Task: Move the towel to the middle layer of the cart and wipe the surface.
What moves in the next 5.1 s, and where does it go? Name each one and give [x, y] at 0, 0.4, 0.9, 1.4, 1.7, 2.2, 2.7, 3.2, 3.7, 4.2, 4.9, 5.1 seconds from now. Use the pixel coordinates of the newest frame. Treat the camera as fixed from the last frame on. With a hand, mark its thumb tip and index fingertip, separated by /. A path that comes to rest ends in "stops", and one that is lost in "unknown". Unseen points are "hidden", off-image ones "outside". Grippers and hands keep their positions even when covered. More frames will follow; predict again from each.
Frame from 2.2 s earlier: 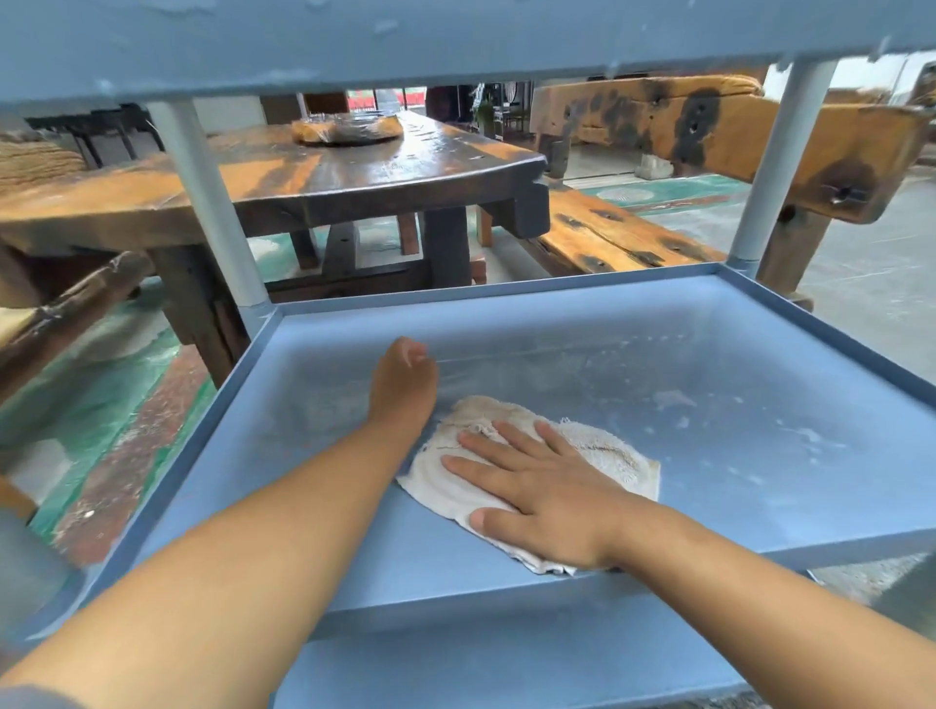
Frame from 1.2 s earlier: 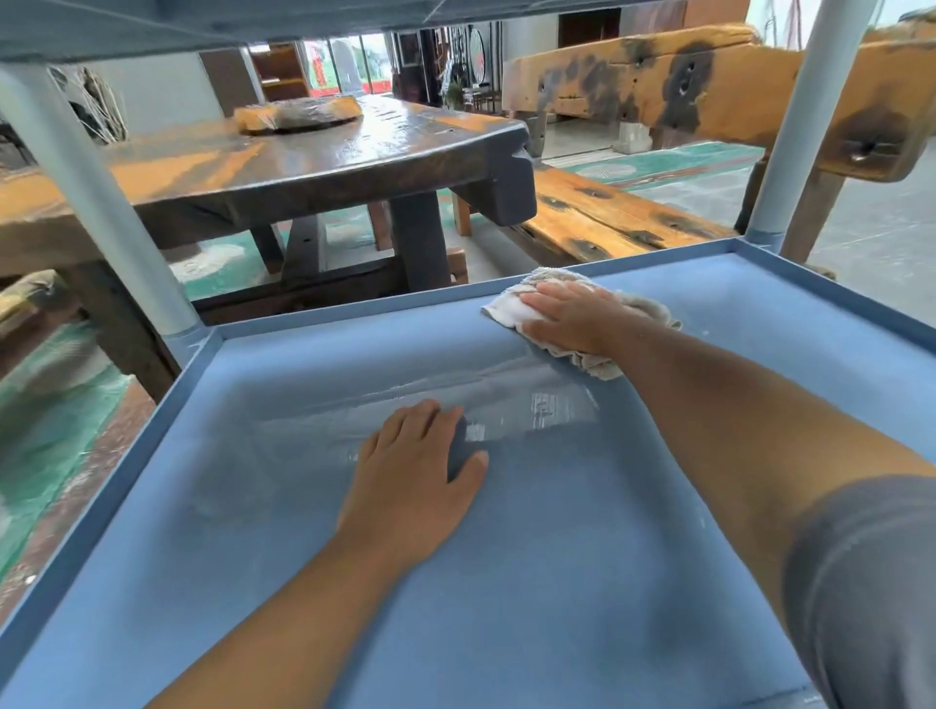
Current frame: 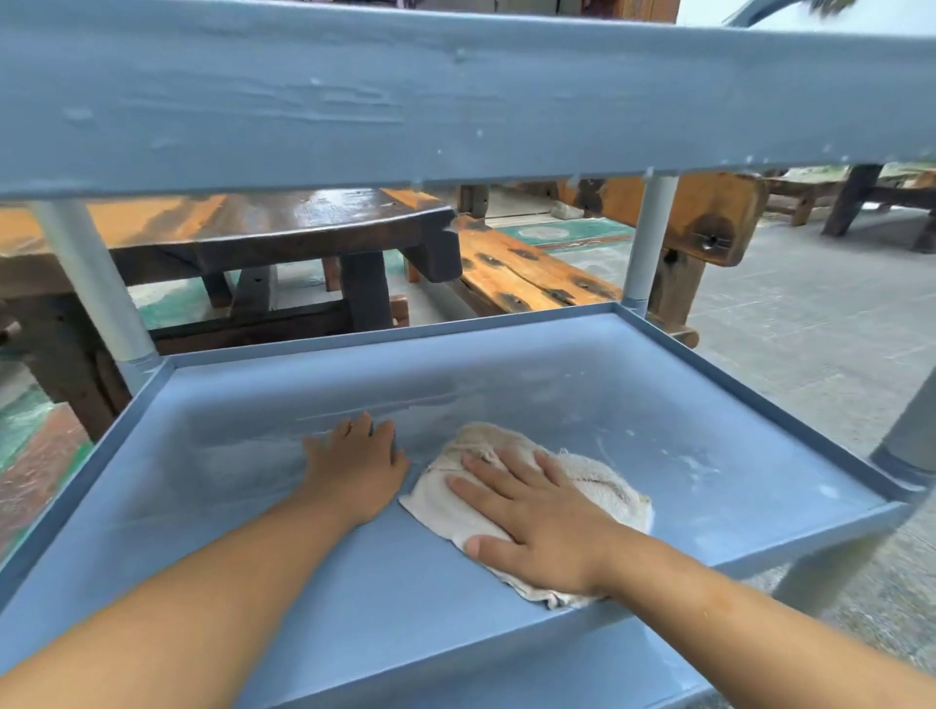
white towel: [524, 509] [525, 476] [535, 362] [550, 356] [556, 414] [578, 480] [582, 428] [614, 353] [643, 391] [665, 477] [624, 416] [620, 383]
left hand: [393, 445]/[382, 431] [418, 395]/[399, 371] [451, 416]/[434, 374] [468, 422]/[450, 399] [480, 414]/[446, 385] [464, 421]/[447, 398] [486, 414]/[467, 385] [528, 435]/[508, 384] [560, 430]/[515, 394] [553, 435]/[532, 399] [561, 442]/[522, 407] [565, 451]/[529, 415]
right hand: [468, 537]/[449, 474] [479, 496]/[454, 441] [492, 360]/[491, 337] [504, 350]/[517, 335] [501, 411]/[507, 379] [521, 495]/[515, 435] [534, 435]/[519, 393] [565, 343]/[577, 328] [588, 381]/[602, 363] [594, 475]/[605, 422] [572, 418]/[574, 379] [571, 382]/[576, 355]

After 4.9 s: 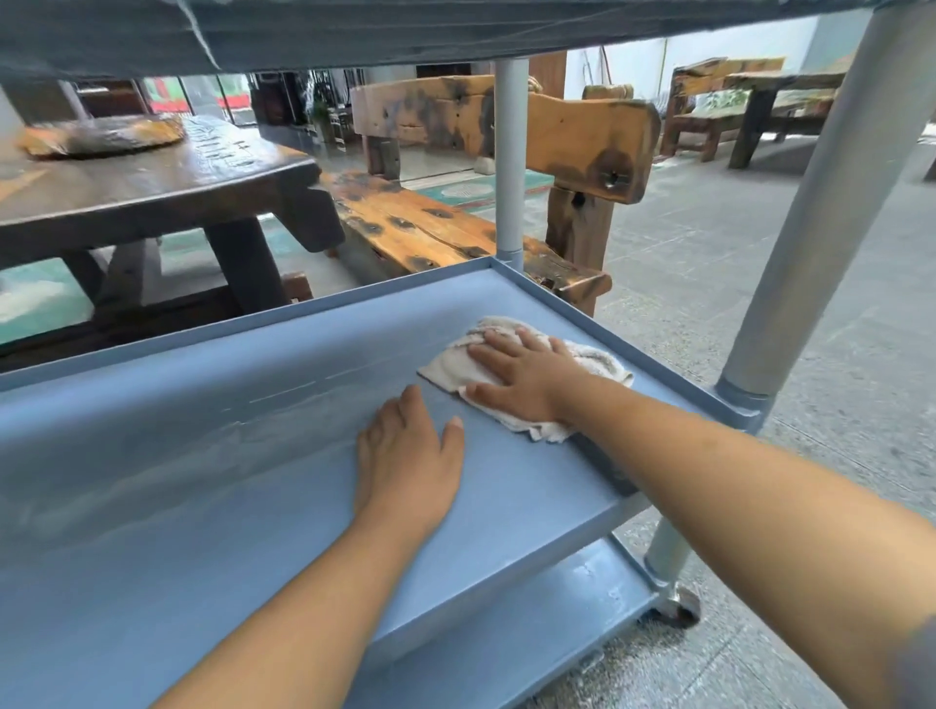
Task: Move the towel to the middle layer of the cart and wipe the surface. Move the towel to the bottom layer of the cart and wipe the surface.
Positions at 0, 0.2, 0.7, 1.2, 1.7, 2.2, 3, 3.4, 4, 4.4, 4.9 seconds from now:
white towel: [524, 376] [522, 341] [576, 370] [617, 396] [445, 479] [102, 652] [119, 651] outside outside outside outside
left hand: [449, 416]/[407, 384] [456, 425]/[418, 391] [469, 434]/[436, 396] [361, 473]/[361, 428] [98, 578]/[118, 508] [2, 528]/[59, 496] outside outside outside outside outside
right hand: [466, 386]/[472, 343] [468, 347]/[478, 316] [530, 384]/[529, 343] [574, 412]/[563, 365] [358, 505]/[369, 432] outside [190, 612]/[225, 563] [127, 637]/[133, 602] outside outside outside/[227, 708]

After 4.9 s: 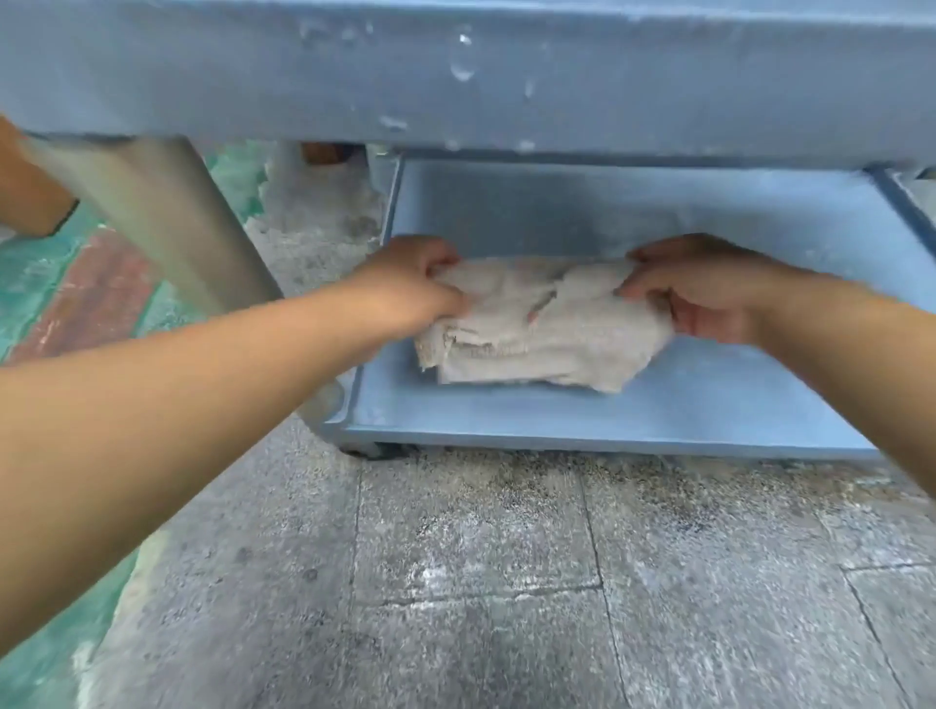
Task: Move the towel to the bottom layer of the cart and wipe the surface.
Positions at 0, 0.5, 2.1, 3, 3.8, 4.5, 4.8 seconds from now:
white towel: [541, 322] [490, 390] [502, 276] [491, 360] [630, 235] [549, 368] [564, 364]
left hand: [468, 301]/[469, 274] [381, 398]/[421, 390] [443, 346]/[418, 299] [434, 321]/[429, 299] [459, 343]/[437, 315] [455, 339]/[449, 297] [472, 327]/[471, 303]
right hand: [615, 300]/[609, 279] [577, 423]/[557, 416] [478, 246]/[485, 252] [463, 408]/[423, 358] [608, 217]/[611, 195] [529, 393]/[494, 361] [539, 398]/[503, 367]

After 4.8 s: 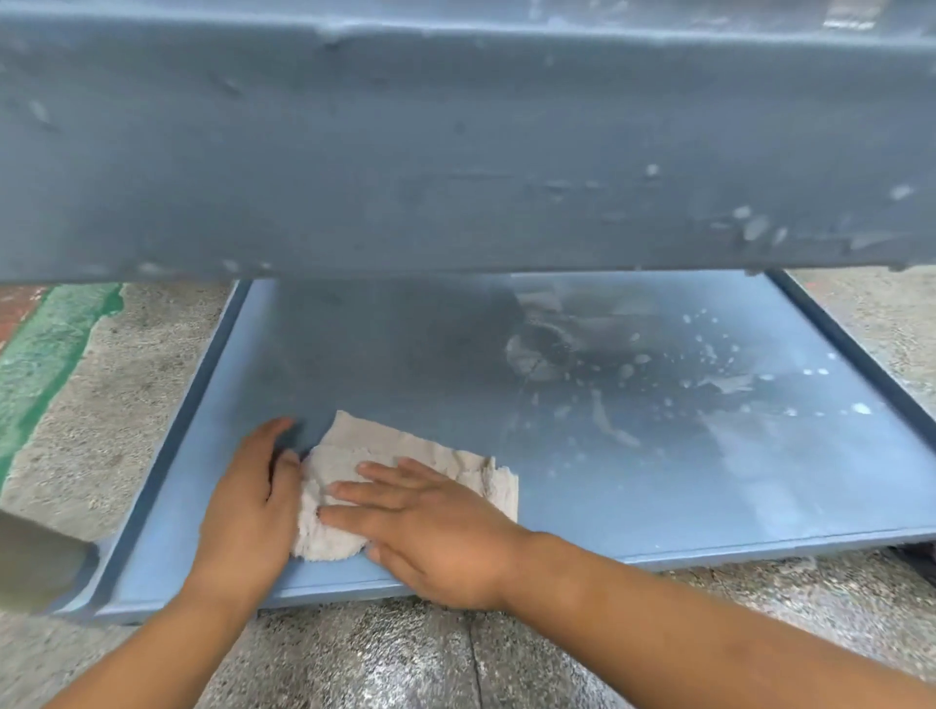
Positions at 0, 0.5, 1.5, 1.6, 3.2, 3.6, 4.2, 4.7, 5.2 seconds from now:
white towel: [405, 487] [428, 415] [508, 433] [512, 459] [703, 361] [625, 468] [618, 419] [718, 346] [635, 480]
left hand: [289, 450]/[296, 418] [339, 475]/[320, 419] [360, 492]/[353, 424] [364, 484]/[353, 433] [482, 484]/[468, 422] [486, 486]/[470, 424] [540, 474]/[524, 422] [569, 500]/[568, 438] [554, 483]/[532, 416]
right hand: [371, 539]/[324, 501] [422, 431]/[392, 400] [495, 463]/[463, 419] [501, 498]/[464, 451] [660, 348]/[638, 327] [629, 508]/[570, 467] [613, 427]/[576, 396] [695, 346]/[691, 312] [642, 533]/[599, 463]

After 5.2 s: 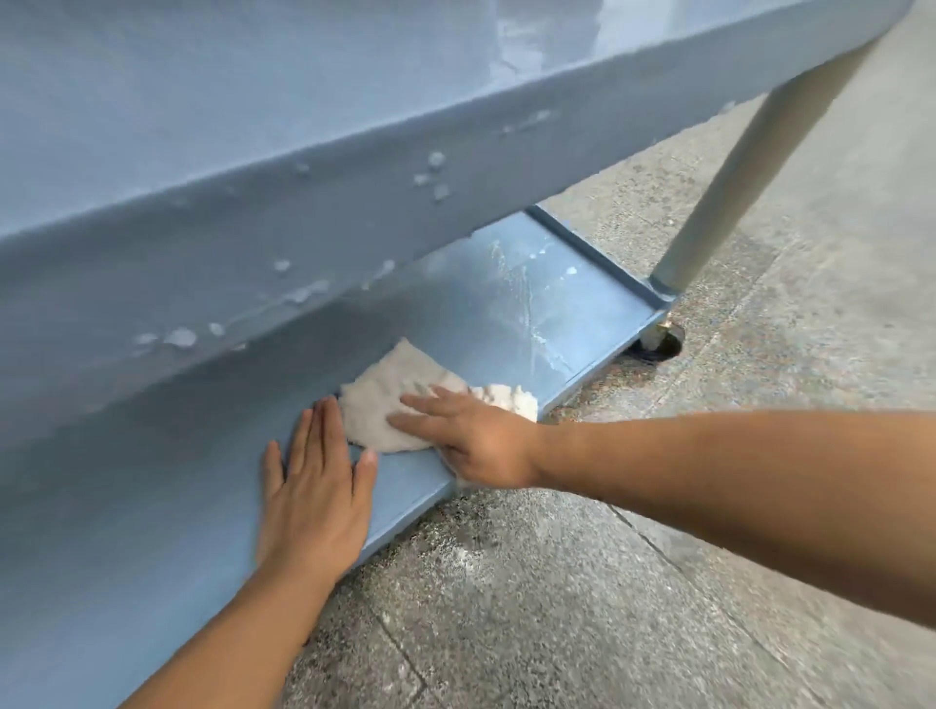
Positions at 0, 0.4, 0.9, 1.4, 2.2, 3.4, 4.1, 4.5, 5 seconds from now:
white towel: [427, 405] [408, 427] [408, 430] [453, 359] [543, 278] [610, 321] [454, 473] [637, 347] [722, 344]
left hand: [360, 447]/[320, 398] [352, 449]/[313, 402] [336, 436]/[305, 402] [379, 418]/[329, 396] [383, 424]/[333, 400] [384, 428]/[339, 400] [373, 438]/[337, 406] [379, 437]/[339, 406] [390, 481]/[359, 455]
right hand: [447, 443]/[394, 407] [426, 474]/[373, 440] [394, 470]/[336, 442] [442, 355]/[397, 322] [513, 290]/[517, 250] [600, 333]/[591, 288] [471, 501]/[433, 467] [657, 360]/[627, 334] [706, 322]/[668, 307]

